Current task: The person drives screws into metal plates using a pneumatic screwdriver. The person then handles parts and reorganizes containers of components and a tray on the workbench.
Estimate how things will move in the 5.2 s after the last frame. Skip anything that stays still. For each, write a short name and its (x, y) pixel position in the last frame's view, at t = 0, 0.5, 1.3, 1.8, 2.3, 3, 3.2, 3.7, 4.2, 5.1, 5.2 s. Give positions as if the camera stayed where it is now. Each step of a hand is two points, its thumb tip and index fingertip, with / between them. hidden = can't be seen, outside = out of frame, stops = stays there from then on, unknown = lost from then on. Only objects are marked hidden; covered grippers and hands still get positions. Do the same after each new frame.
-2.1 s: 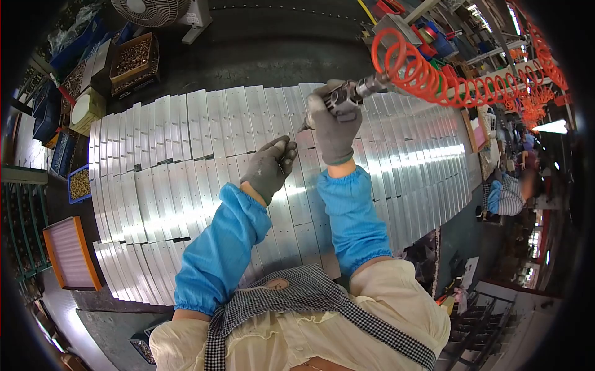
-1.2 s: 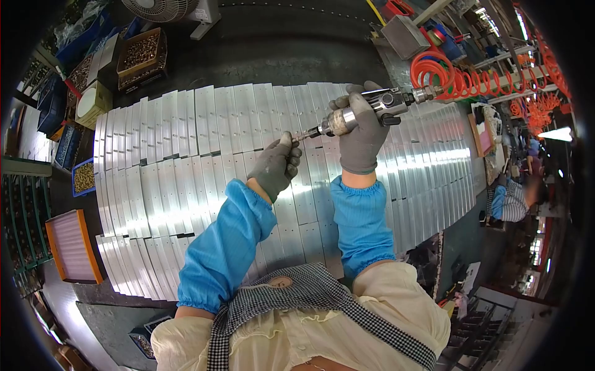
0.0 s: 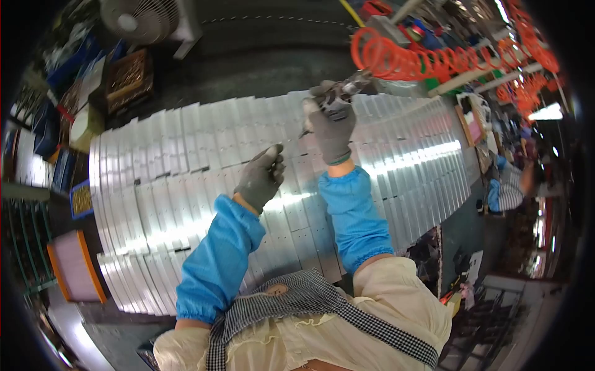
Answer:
silver pneumatic screwdriver with coiled red hose: (333, 100) (358, 123) (321, 243) (64, 235) (58, 217) (54, 221) (55, 227) (53, 234) (62, 216) (53, 235) (47, 239)
handful of small screws: hidden hidden hidden (120, 254) (108, 252) hidden hidden hidden (105, 250) stops
left hand: (273, 151)/(280, 150) (264, 150)/(274, 157) (235, 204)/(248, 211) (108, 250)/(107, 244) (100, 253)/(99, 243) (89, 249)/(92, 242) (92, 246)/(94, 239) (88, 248)/(93, 247) (91, 245)/(97, 239) stops
right hand: (308, 104)/(323, 89) (337, 118)/(353, 98) (317, 245)/(323, 191) (62, 246)/(53, 222) (56, 231)/(52, 216) (54, 240)/(51, 220) (55, 244)/(50, 224) (48, 240)/(43, 220) (55, 223)/(53, 203) (54, 248)/(46, 228) (46, 250)/(39, 233)

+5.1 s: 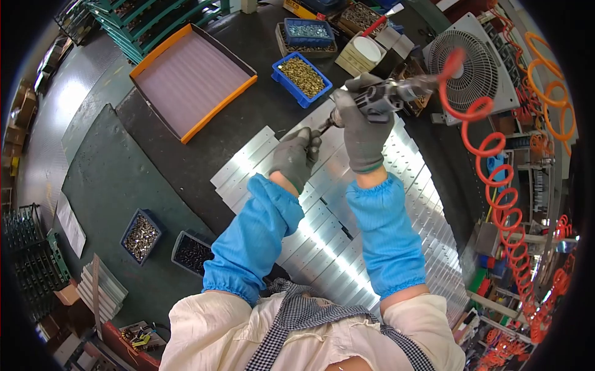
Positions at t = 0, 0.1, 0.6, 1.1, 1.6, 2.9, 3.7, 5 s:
silver pneumatic screwdriver with coiled red hose: (368, 101) (387, 104) (402, 121) (382, 119) (387, 116) (414, 120) (419, 142) (385, 122)
handful of small screws: (312, 155) (312, 155) (316, 158) (313, 162) hidden hidden (325, 164) hidden
left hand: (305, 129)/(310, 129) (303, 126)/(310, 131) (313, 138)/(321, 140) (311, 140)/(319, 143) (314, 134)/(318, 140) (314, 134)/(319, 138) (323, 139)/(332, 147) (321, 138)/(323, 142)
right hand: (340, 94)/(361, 78) (357, 90)/(375, 74) (386, 109)/(398, 96) (358, 112)/(375, 100) (362, 109)/(378, 98) (394, 105)/(412, 92) (413, 124)/(423, 117) (356, 118)/(373, 108)

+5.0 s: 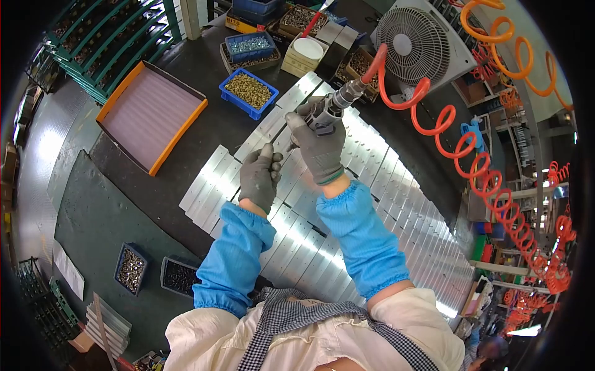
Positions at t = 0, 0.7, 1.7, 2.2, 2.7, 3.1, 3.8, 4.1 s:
silver pneumatic screwdriver with coiled red hose: (321, 115) (357, 132) (345, 139) (333, 131) (378, 149) (399, 150) (394, 151) (398, 155)
left hand: (268, 145)/(272, 149) (274, 146)/(280, 152) (271, 161)/(275, 160) (275, 156)/(279, 156) (280, 152)/(286, 162) (294, 155)/(297, 165) (295, 148)/(298, 158) (294, 145)/(301, 159)
right hand: (290, 119)/(306, 104) (345, 122)/(359, 107) (320, 134)/(338, 120) (304, 133)/(322, 114) (359, 141)/(376, 128) (391, 138)/(391, 137) (388, 138)/(390, 139) (386, 144)/(391, 139)

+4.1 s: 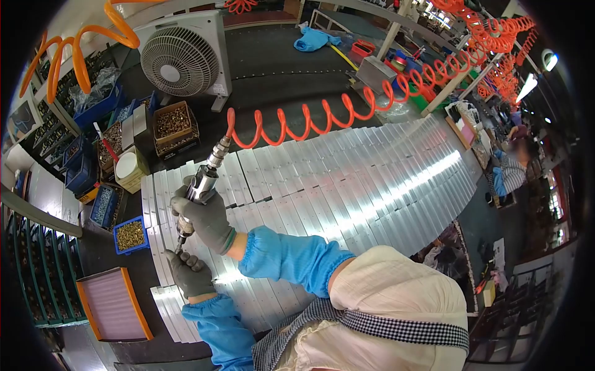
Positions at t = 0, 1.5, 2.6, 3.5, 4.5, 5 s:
silver pneumatic screwdriver with coiled red hose: (198, 191) (193, 190) (179, 221) (160, 232) (355, 190) (358, 193)
left hand: (166, 251)/(180, 252) (180, 270)/(176, 260) (170, 276)/(169, 266) (172, 272)/(171, 261) (188, 266)/(190, 259) (222, 254)/(226, 250)
right hand: (177, 204)/(182, 190) (177, 200)/(180, 176) (167, 237)/(165, 215) (157, 249)/(152, 224) (345, 190)/(350, 187) (350, 194)/(357, 190)

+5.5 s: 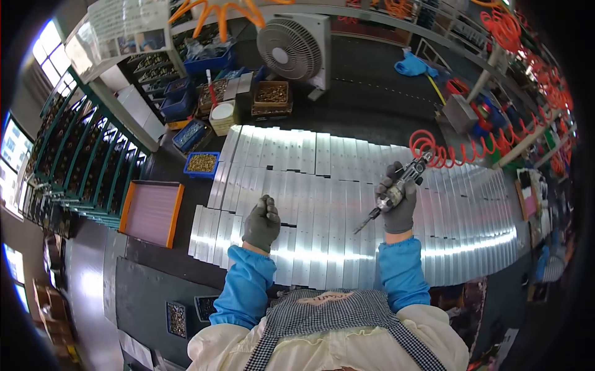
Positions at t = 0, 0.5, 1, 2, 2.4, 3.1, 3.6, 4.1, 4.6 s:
silver pneumatic screwdriver with coiled red hose: (396, 190) (311, 150) (322, 154) (270, 155) (255, 156) (249, 146) (272, 147) (270, 155) (268, 158)
left hand: (260, 199)/(265, 197) (242, 200)/(247, 196) (257, 185)/(264, 185) (246, 210)/(252, 206) (240, 198)/(245, 196) (239, 190)/(247, 191) (244, 188)/(254, 192) (245, 206)/(249, 201) (243, 197)/(250, 193)
right hand: (412, 181)/(398, 165) (299, 154)/(302, 135) (314, 152)/(318, 137) (255, 159)/(262, 141) (242, 161)/(247, 144) (235, 151)/(240, 133) (259, 145)/(266, 129) (255, 157)/(263, 141) (253, 162)/(260, 146)

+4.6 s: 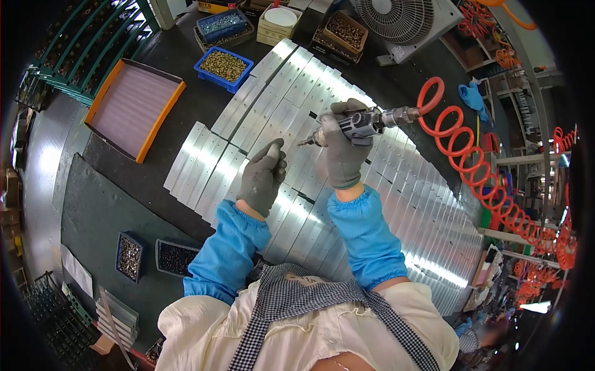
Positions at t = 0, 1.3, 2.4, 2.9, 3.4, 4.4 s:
silver pneumatic screwdriver with coiled red hose: (351, 127) (379, 133) (361, 136) (375, 143) (372, 146) (375, 150)
left hand: (275, 148)/(283, 143) (289, 145)/(298, 160) (291, 149)/(293, 151) (289, 149)/(297, 159) (282, 165)/(290, 159) (292, 154)/(301, 163)
right hand: (326, 120)/(347, 103) (373, 121)/(381, 107) (332, 127)/(353, 106) (366, 131)/(381, 115) (350, 137)/(370, 121) (367, 140)/(381, 116)

